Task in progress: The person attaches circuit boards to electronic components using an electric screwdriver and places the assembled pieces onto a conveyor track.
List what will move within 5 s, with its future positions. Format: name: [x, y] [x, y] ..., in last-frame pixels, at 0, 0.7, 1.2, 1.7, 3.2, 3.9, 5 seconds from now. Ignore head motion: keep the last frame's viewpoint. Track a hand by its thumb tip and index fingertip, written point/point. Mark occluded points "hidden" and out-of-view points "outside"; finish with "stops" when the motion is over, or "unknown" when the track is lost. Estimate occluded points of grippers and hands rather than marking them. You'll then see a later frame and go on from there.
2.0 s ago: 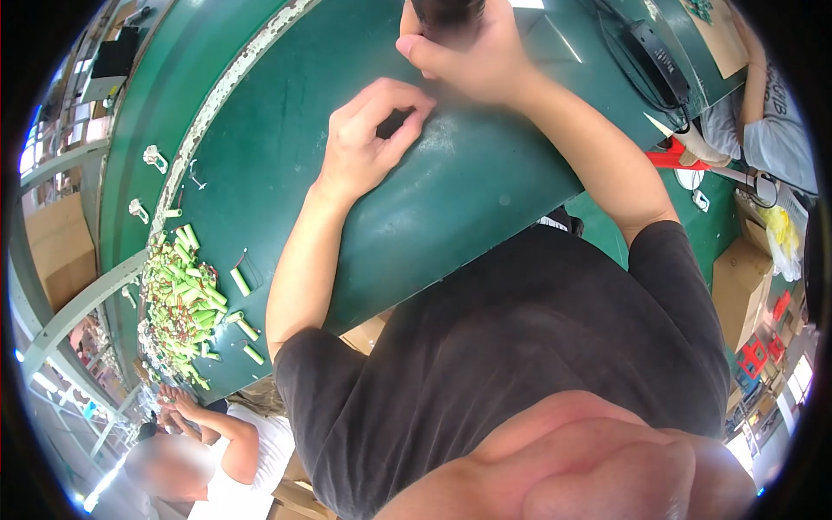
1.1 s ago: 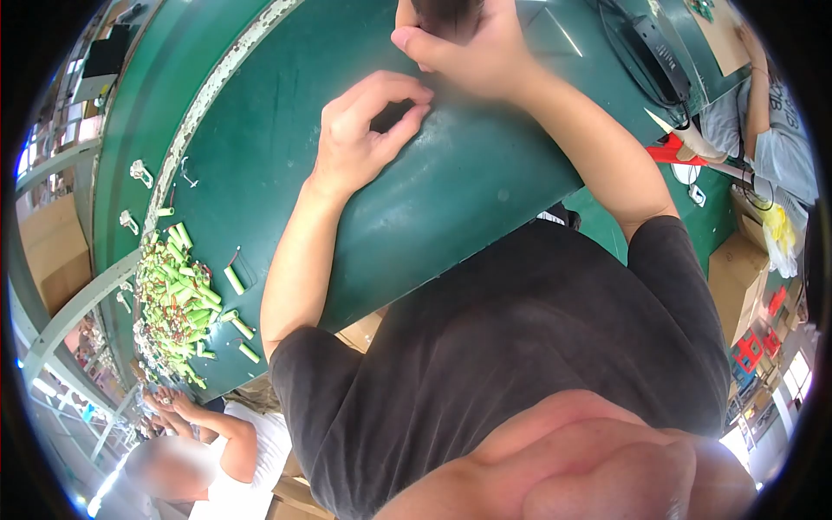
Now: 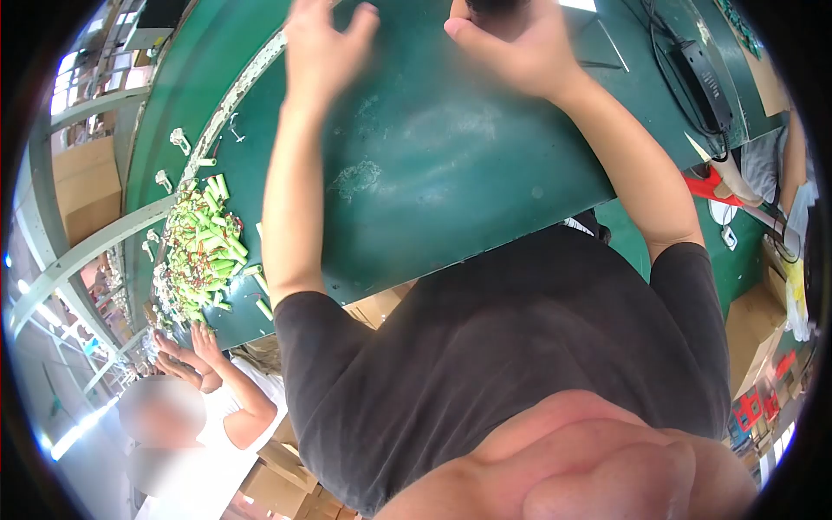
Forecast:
black electric screwdriver: [497, 6] hidden hidden hidden outside outside hidden
white component with green circuit board: hidden [422, 69] [427, 90] [425, 104] hidden hidden hidden
white component with green circuit board: hidden hidden hidden hidden hidden [420, 40] [422, 112]
left hand: [365, 9]/outside [435, 89]/[422, 59] [474, 114]/[465, 90] [472, 119]/[464, 98] outside [446, 58]/[419, 3] [464, 113]/[457, 92]

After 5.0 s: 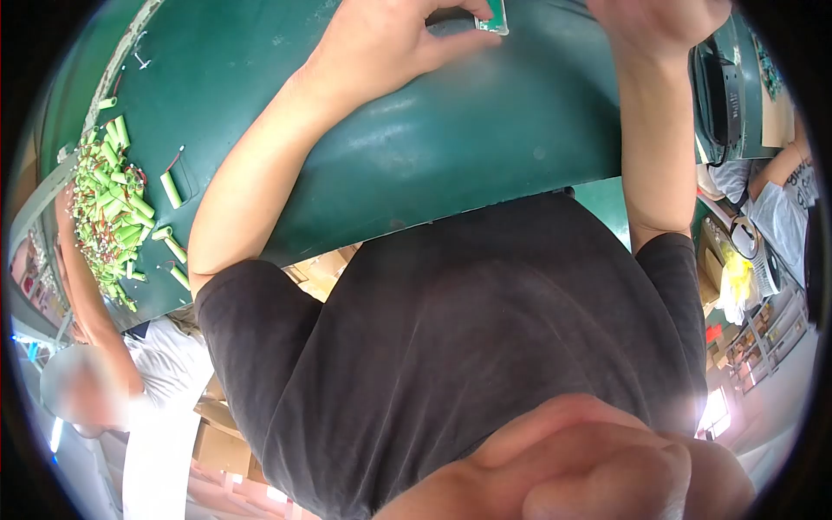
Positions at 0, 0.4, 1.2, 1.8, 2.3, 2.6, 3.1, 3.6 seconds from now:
left hand: [479, 35]/[479, 7] [482, 35]/[484, 9] outside unknown

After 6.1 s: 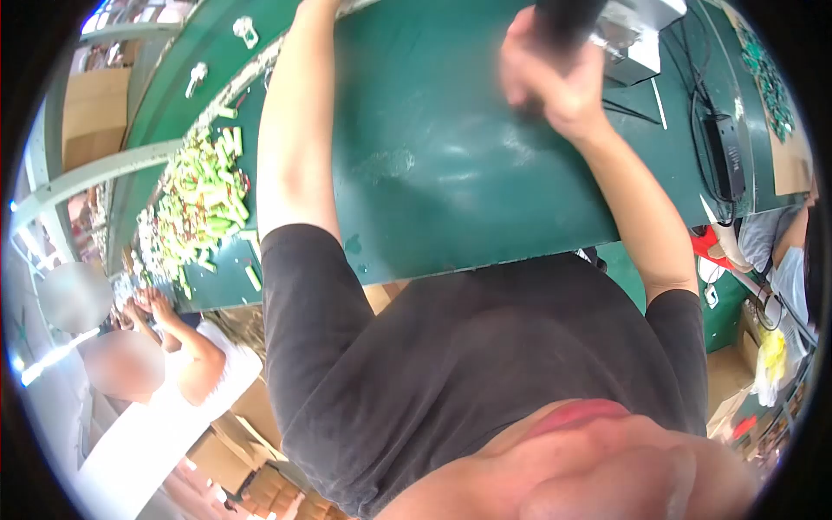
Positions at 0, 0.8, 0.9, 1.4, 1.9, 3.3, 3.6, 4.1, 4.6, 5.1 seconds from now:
black electric screwdriver: hidden hidden hidden [591, 64] [585, 66] [613, 48] [611, 32] [577, 21] hidden hidden
white component with green circuit board: hidden [492, 59] [497, 62] [511, 97] [509, 105] [501, 108] outside outside [262, 24] [262, 24]

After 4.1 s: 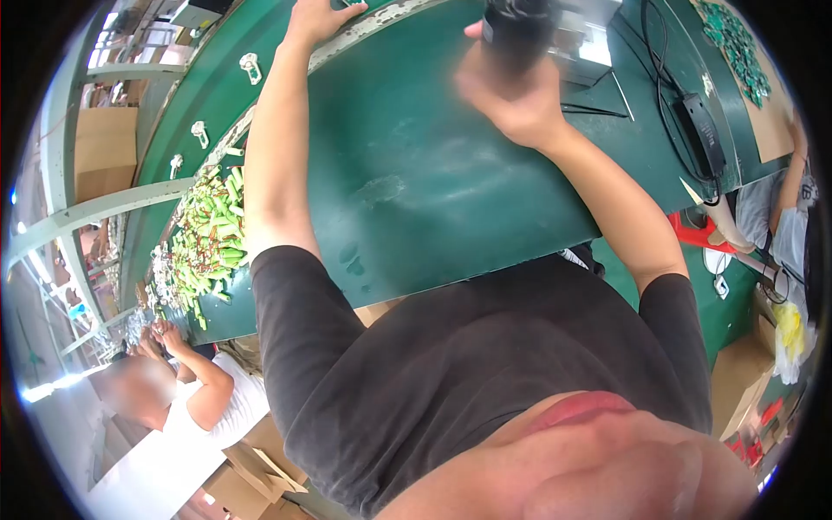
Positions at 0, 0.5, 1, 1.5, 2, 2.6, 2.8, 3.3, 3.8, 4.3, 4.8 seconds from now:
black electric screwdriver: [515, 36] hidden hidden hidden [560, 64] [514, 38] [527, 31] [526, 58] [523, 88] [525, 78] [526, 68]
white component with green circuit board: [351, 4] [260, 71] stops
white component with green circuit board: hidden [485, 107] [474, 122] [468, 132] [460, 106] hidden hidden hidden hidden hidden hidden
white component with green circuit board: hidden hidden hidden hidden hidden hidden hidden [460, 84] [469, 121] [464, 129] [457, 120]
left hand: [362, 6]/outside [501, 136]/[486, 100] [494, 153]/[483, 134] [491, 152]/[482, 137] [480, 135]/[470, 115] outside outside [478, 132]/[476, 116] [485, 148]/[483, 120] stops
right hand: [462, 81]/[467, 41] outside [512, 47]/[511, 0] [483, 72]/[491, 31] [489, 66]/[513, 31] [459, 88]/[465, 61] [466, 75]/[474, 58] outside [521, 39]/[519, 1] [484, 58]/[495, 28] [465, 70]/[475, 44]

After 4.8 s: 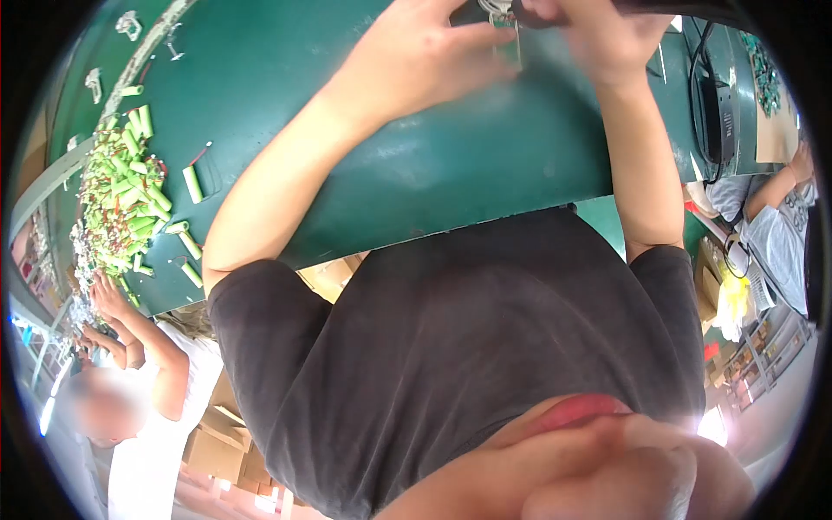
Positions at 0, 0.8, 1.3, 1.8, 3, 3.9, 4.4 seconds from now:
black electric screwdriver: [650, 6] outside hidden [648, 40] hidden [719, 22] hidden
white component with green circuit board: [503, 26] outside outside stops
white component with green circuit board: hidden hidden outside [519, 28] [513, 55] [514, 40] hidden

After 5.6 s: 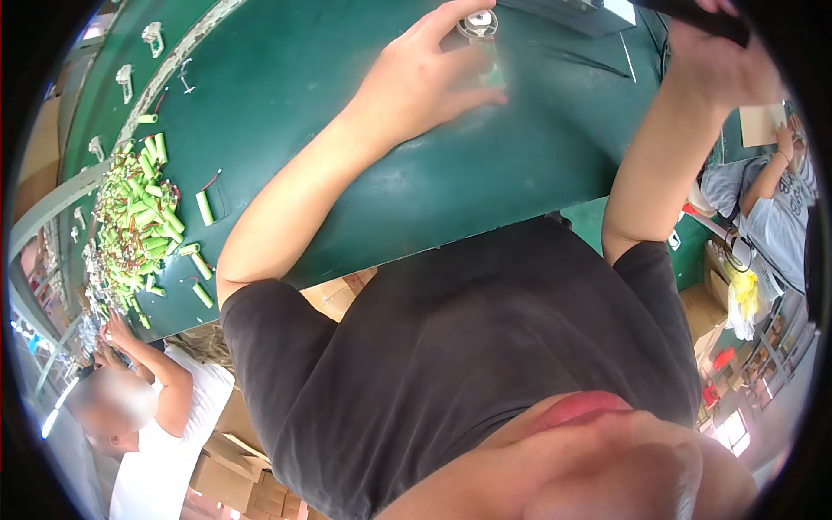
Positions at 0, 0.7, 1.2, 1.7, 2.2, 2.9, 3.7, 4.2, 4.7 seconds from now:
black electric screwdriver: [695, 16] hidden hidden hidden outside outside outside outside outside
white component with green circuit board: [484, 44] [481, 58] [477, 62] [474, 67] outside hidden hidden hidden hidden
left hand: [496, 91]/[485, 59] [481, 85]/[473, 64] [482, 86]/[474, 66] [483, 86]/[477, 66] outside [508, 376]/[564, 325] outside/[470, 512] [570, 425]/[641, 399] [478, 455]/[594, 408]

